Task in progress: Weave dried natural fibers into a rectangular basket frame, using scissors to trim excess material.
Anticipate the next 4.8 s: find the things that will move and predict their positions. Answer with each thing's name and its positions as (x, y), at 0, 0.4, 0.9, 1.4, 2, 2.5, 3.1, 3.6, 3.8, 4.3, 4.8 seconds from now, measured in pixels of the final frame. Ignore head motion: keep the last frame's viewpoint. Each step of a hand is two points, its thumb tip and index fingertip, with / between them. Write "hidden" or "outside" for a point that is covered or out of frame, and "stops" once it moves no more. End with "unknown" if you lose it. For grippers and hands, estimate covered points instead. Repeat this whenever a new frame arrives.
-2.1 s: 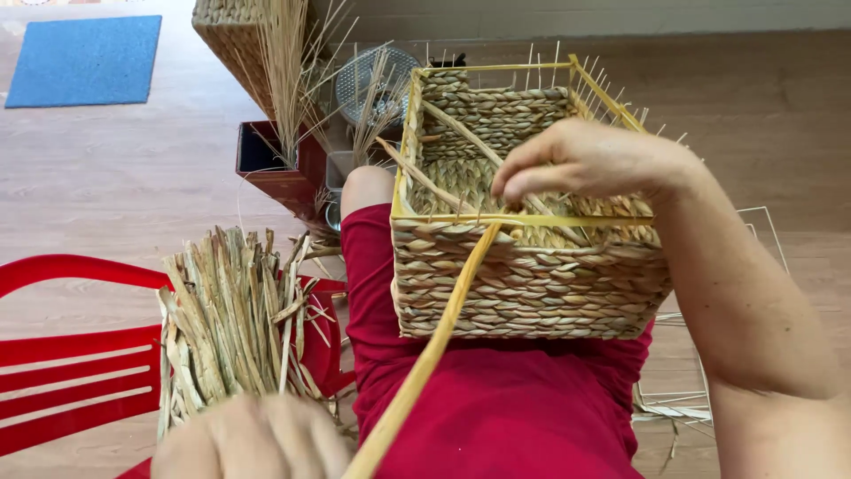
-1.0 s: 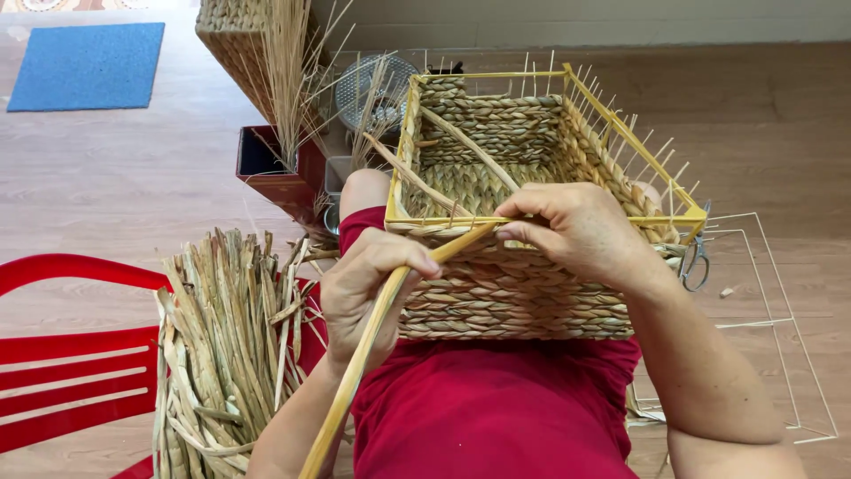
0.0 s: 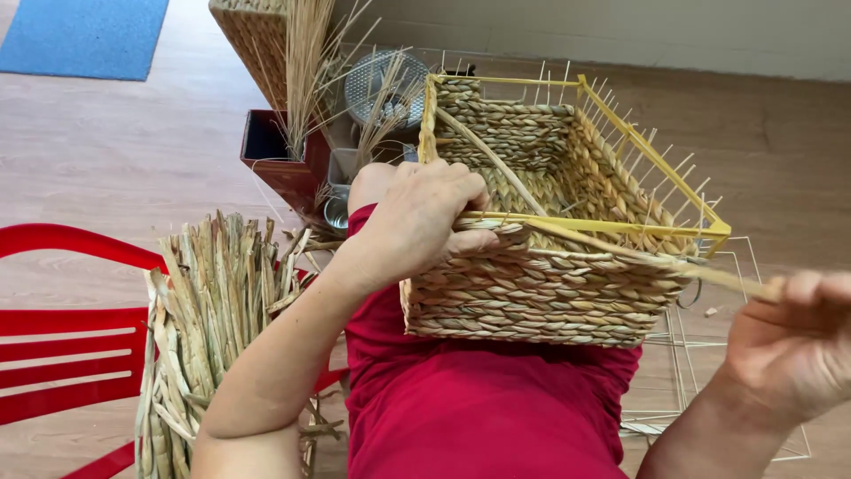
woven rectangular basket: (552, 216) (558, 212) (554, 211) (558, 209) (551, 210) (550, 214) (547, 214) (530, 226) (528, 225) (528, 214) (533, 203)
metal scissors: (690, 287) (690, 287) (690, 287) (690, 287) (690, 287) (690, 287) (690, 287) (690, 287) (689, 277) (736, 265) (689, 291)
yellowish dried fiber strand: (652, 259) (539, 254) (539, 254) (539, 254) (537, 239) (431, 170) (325, 136) (441, 163) (435, 193) (459, 235) hidden
left hand: (495, 244)/(477, 208) (486, 234)/(480, 214) (482, 230)/(474, 211) (476, 194)/(494, 192) (400, 73)/(401, 60) (343, 49)/(348, 28) (457, 202)/(469, 195) (444, 102)/(459, 93) (421, 153)/(463, 102) (458, 241)/(477, 224) (449, 192)/(465, 167)
right hand: (844, 311)/(825, 306) (563, 325)/(571, 328) (564, 330)/(573, 337) (542, 292)/(544, 288) (543, 274)/(549, 263) (530, 231)/(523, 194) (504, 210)/(505, 204) (804, 262)/(809, 254) (688, 292)/(700, 286) (727, 281)/(755, 265) (691, 378)/(689, 261)

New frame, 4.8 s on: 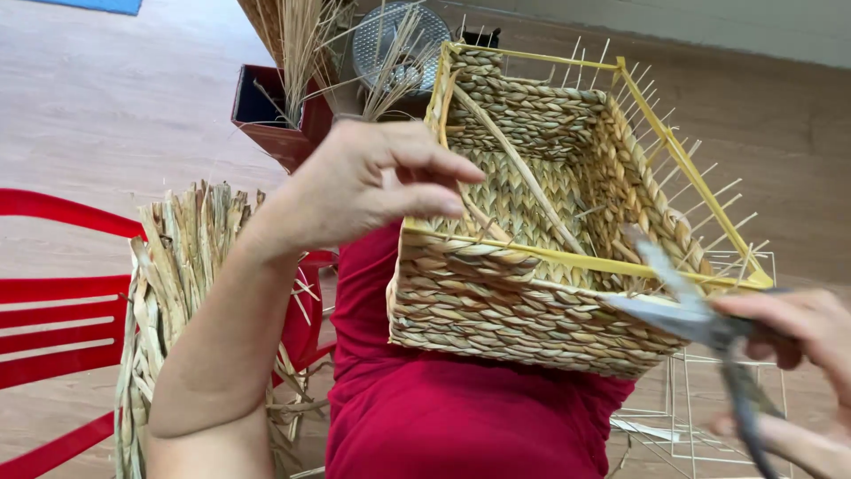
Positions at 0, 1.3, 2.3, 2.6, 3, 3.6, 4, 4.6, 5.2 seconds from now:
woven rectangular basket: (552, 224) (511, 221) (550, 212) (555, 213) (554, 228) (564, 217) (570, 201) (572, 206) (552, 206)
metal scissors: (711, 330) (575, 252) (481, 296) (467, 290) (474, 303) (806, 338) (692, 259) (690, 254) (685, 244)
yellowish dried fiber strand: hidden (410, 105) (449, 155) stops
left hand: (457, 203)/(478, 174) (437, 185)/(433, 170) (458, 237)/(442, 226) (456, 231)/(438, 223) (451, 238)/(463, 213) (453, 216)/(460, 214) (444, 211)/(446, 210) (447, 212)/(453, 200) (331, 208)/(331, 192)
right hand: (696, 412)/(710, 289) (591, 322)/(576, 225) (502, 318)/(472, 287) (489, 308)/(460, 274) (490, 317)/(467, 292) (762, 317)/(808, 317) (679, 269)/(704, 263) (673, 268)/(699, 262) (664, 262)/(698, 261)

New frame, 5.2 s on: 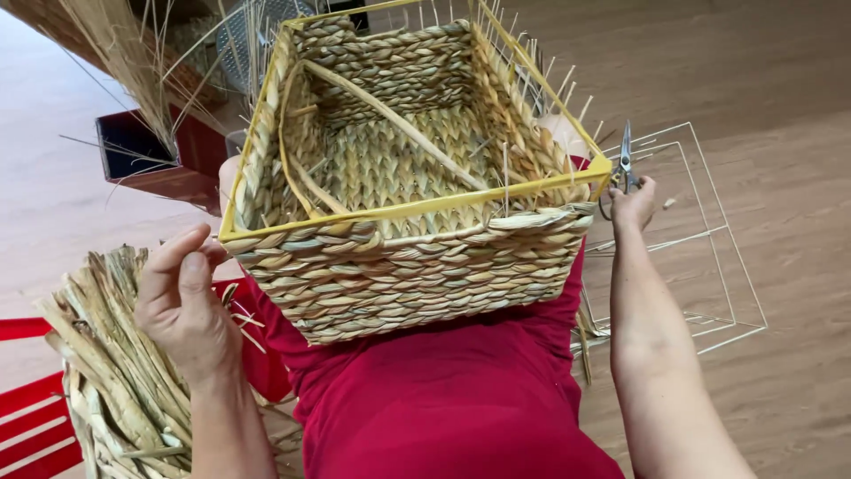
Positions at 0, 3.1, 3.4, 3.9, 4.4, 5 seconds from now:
metal scissors: (624, 168) hidden hidden (613, 198) stops
long tan dried fiber strand: hidden (17, 387) (396, 302) (582, 294) (756, 286) (575, 256)
left hand: (196, 252)/(193, 236) outside (270, 372)/(261, 352) (461, 279)/(472, 257) (483, 256)/(496, 239) (460, 268)/(463, 253)

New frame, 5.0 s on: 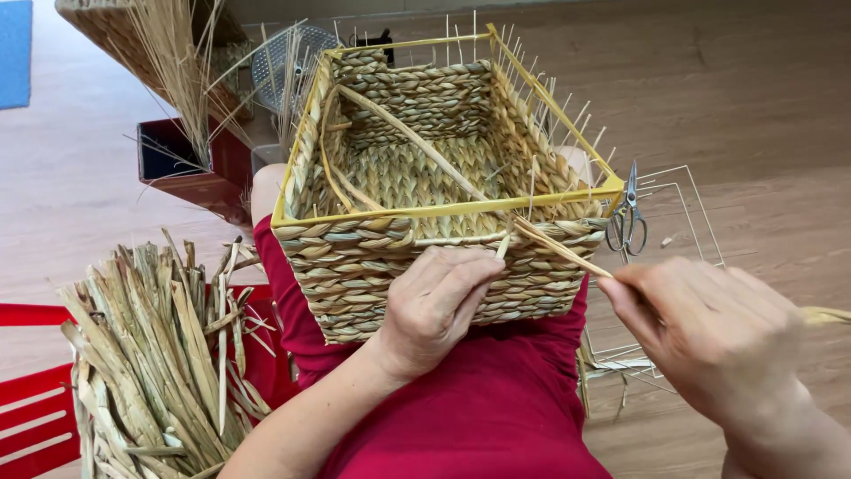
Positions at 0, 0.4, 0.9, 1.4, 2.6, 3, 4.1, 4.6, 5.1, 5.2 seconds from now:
woven rectangular basket: (439, 189) (442, 186) (440, 184) (443, 183) (434, 213) (437, 213) (429, 191) stops
long tan dried fiber strand: (598, 270) (549, 250) (567, 243) (573, 234) (541, 302) (576, 243) (566, 229) (694, 152) (707, 204) (698, 199)
left hand: (488, 277)/(493, 261) (481, 243)/(490, 206) (460, 242)/(438, 250) (519, 359)/(503, 347) (516, 292)/(533, 255) (524, 250)/(541, 232) (538, 219)/(540, 205) (543, 227)/(540, 219) (548, 225)/(546, 218) (552, 224)/(553, 217)
right hand: (603, 284)/(629, 281) (534, 234)/(540, 222) (575, 233)/(599, 226) (557, 283)/(580, 227) (534, 251)/(535, 234) (548, 268)/(554, 248) (550, 281)/(566, 268) (574, 243)/(579, 231) (570, 253)/(572, 240) (596, 238)/(612, 203)

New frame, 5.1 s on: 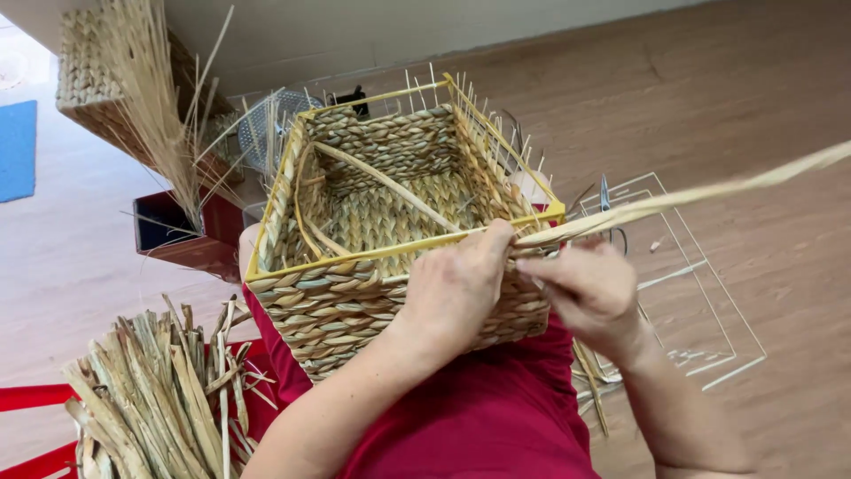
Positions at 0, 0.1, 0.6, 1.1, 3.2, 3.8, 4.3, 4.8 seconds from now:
woven rectangular basket: (396, 229) (396, 224) (398, 225) (398, 223) (430, 216) (430, 216) (430, 216) (400, 225)
long tan dried fiber strand: (665, 202) (656, 199) (560, 233) (586, 239) (572, 223) (572, 223) (572, 223) (559, 262)
flat dried fiber strand: hidden hidden hidden hidden (190, 362) (82, 340) (497, 334) (771, 359)
left hand: (503, 247)/(500, 241) (505, 247)/(505, 239) (488, 251)/(488, 230) (526, 257)/(527, 233) (231, 363)/(207, 373) (99, 357)/(119, 346) (454, 370)/(459, 343) (512, 287)/(522, 258)
right hand: (529, 271)/(526, 259) (552, 254)/(560, 219) (590, 228)/(600, 215) (579, 250)/(582, 236) unknown

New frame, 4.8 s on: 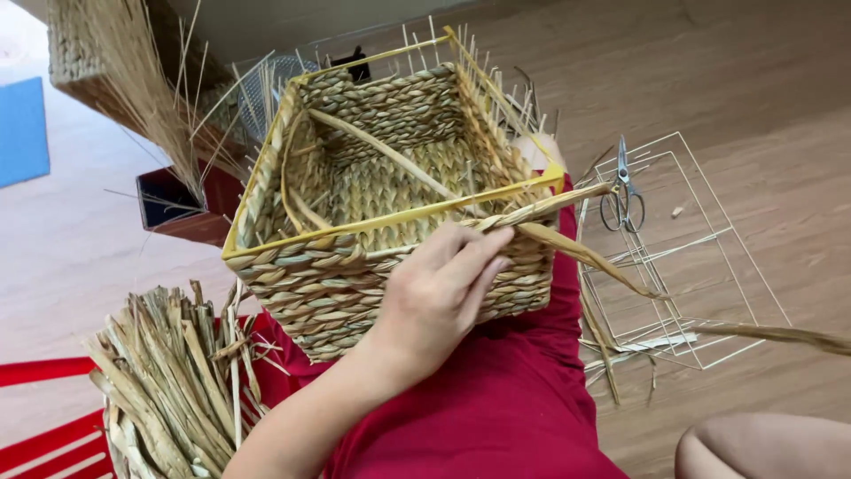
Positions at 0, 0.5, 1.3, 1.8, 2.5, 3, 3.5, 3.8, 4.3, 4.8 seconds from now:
woven rectangular basket: (392, 206) (385, 210) (386, 208) (384, 208) (382, 212) (382, 219) (389, 213) (381, 219) stops
long tan dried fiber strand: (558, 239) (569, 258) (558, 290) (546, 262) (556, 107) (451, 260) (449, 225) (477, 196) (593, 174) (611, 191)
flat dried fiber strand: (778, 335) (575, 219) (549, 225) (559, 222) (533, 235) (549, 233) (556, 229) (551, 232) (560, 230) (558, 233)
left hand: (500, 266)/(509, 235) (515, 234)/(524, 208) (503, 264)/(508, 255) (521, 221)/(509, 206) (542, 258)/(526, 247) (529, 238)/(528, 193) (530, 229)/(530, 208) (500, 224)/(510, 198) (515, 255)/(533, 222) (515, 248)/(543, 191)
right hand: (774, 247)/(769, 243) (584, 219)/(583, 199) (541, 236)/(541, 194) (543, 274)/(568, 247) (533, 227)/(529, 206) (544, 200)/(544, 180) (560, 187)/(574, 174) (571, 198)/(548, 177) (628, 173)/(614, 167) (645, 198)/(617, 211)

